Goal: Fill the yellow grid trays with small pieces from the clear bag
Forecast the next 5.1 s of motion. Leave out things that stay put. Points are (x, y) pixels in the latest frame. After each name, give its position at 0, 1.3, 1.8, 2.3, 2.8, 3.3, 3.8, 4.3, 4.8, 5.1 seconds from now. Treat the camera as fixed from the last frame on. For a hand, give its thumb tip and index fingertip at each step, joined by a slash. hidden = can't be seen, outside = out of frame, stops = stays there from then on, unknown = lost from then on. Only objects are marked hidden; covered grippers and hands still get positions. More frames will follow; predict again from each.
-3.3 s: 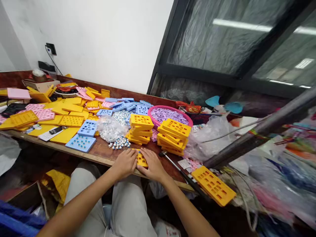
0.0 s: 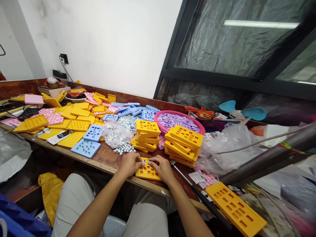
left hand: (143, 163)/(140, 163) (140, 167)/(141, 166) (147, 176)/(144, 170) (119, 156)/(121, 154) (118, 155)/(119, 154) (118, 152)/(123, 150) (132, 162)/(136, 158) (140, 165)/(142, 167) (139, 165)/(139, 168) (146, 179)/(143, 169)
right hand: (149, 161)/(147, 160) (150, 161)/(149, 161) (149, 161)/(148, 162) (142, 160)/(142, 158) (129, 150)/(129, 151) (134, 154)/(132, 153) (149, 164)/(146, 164) (148, 164)/(145, 164) (147, 165)/(144, 165) (147, 169)/(143, 164)

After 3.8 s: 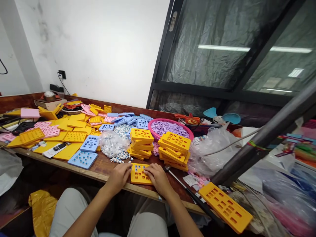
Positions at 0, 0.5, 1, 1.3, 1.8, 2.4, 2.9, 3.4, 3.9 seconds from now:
left hand: (129, 169)/(132, 165) (136, 172)/(138, 174) (136, 172)/(136, 175) (143, 185)/(140, 175) (138, 182)/(138, 178) (110, 159)/(111, 160) (114, 162)/(114, 160) (141, 175)/(139, 174) (140, 172)/(139, 173)
right hand: (145, 170)/(142, 170) (144, 170)/(141, 171) (143, 171)/(141, 172) (143, 176)/(140, 171) (141, 181)/(138, 173) (122, 163)/(122, 162) (144, 164)/(144, 163) (145, 171)/(147, 172) (146, 171)/(144, 171)

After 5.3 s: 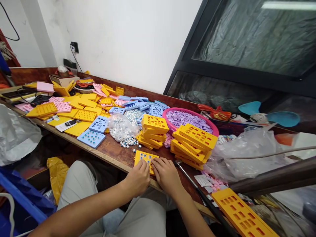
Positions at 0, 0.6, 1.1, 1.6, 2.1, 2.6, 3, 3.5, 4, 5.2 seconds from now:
left hand: (150, 177)/(150, 166) (128, 148)/(128, 146) (124, 150)/(127, 149) (139, 160)/(143, 162) (141, 163)/(148, 162) (143, 164)/(144, 164) (145, 164)/(145, 165) (144, 165)/(143, 166) (143, 165)/(141, 166) (125, 146)/(124, 147)
right hand: (154, 165)/(150, 161) (149, 159)/(148, 157) (132, 149)/(130, 148) (159, 164)/(155, 161) (157, 161)/(152, 162) (159, 162)/(155, 160) (160, 163)/(155, 160) (161, 163)/(159, 164) (160, 164)/(159, 162) (130, 143)/(130, 144)

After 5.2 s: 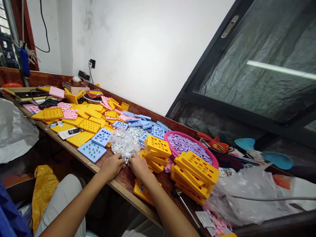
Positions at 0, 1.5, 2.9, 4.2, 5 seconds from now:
left hand: (125, 165)/(124, 166) (130, 174)/(130, 173) (126, 174)/(124, 172) (149, 196)/(149, 198) (147, 209)/(151, 201)
right hand: (130, 162)/(130, 164) (159, 189)/(158, 195) (148, 178)/(144, 174) (157, 203)/(155, 203) (155, 204)/(152, 202)

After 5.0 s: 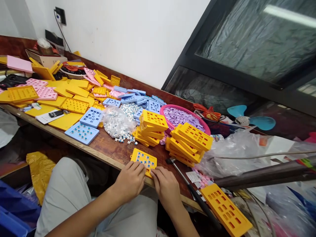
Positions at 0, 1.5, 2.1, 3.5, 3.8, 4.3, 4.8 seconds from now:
yellow grid tray: (143, 163) (148, 164) (148, 164) (148, 164) (155, 167) (167, 173) (166, 172)
left hand: (145, 178)/(149, 171) (151, 170)/(151, 170) (152, 169)/(152, 169) (145, 177)/(148, 164) (153, 190)/(158, 169) (155, 158)/(161, 147) (155, 126)/(153, 108)
right hand: (152, 173)/(150, 171) (154, 178)/(153, 170) (150, 179)/(154, 169) (151, 180)/(160, 165) (155, 180)/(159, 163) (163, 186)/(165, 168) (163, 181)/(165, 167)

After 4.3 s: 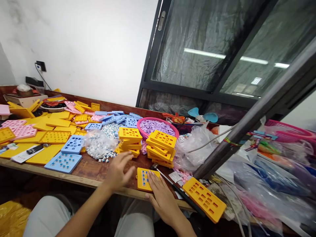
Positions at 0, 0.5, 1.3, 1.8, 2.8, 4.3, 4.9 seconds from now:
yellow grid tray: (130, 134) (131, 134) (117, 172) stops
left hand: (131, 166)/(134, 155) (129, 139)/(126, 125) (111, 187)/(112, 169) (106, 162)/(108, 158) (106, 160)/(106, 162) (114, 162)/(116, 165) (117, 170)/(117, 170)
right hand: (147, 193)/(146, 175) (146, 188)/(146, 174) (124, 163)/(121, 161) (122, 158)/(122, 159) (119, 162)/(115, 161) (118, 167)/(119, 165) (118, 165)/(117, 166)

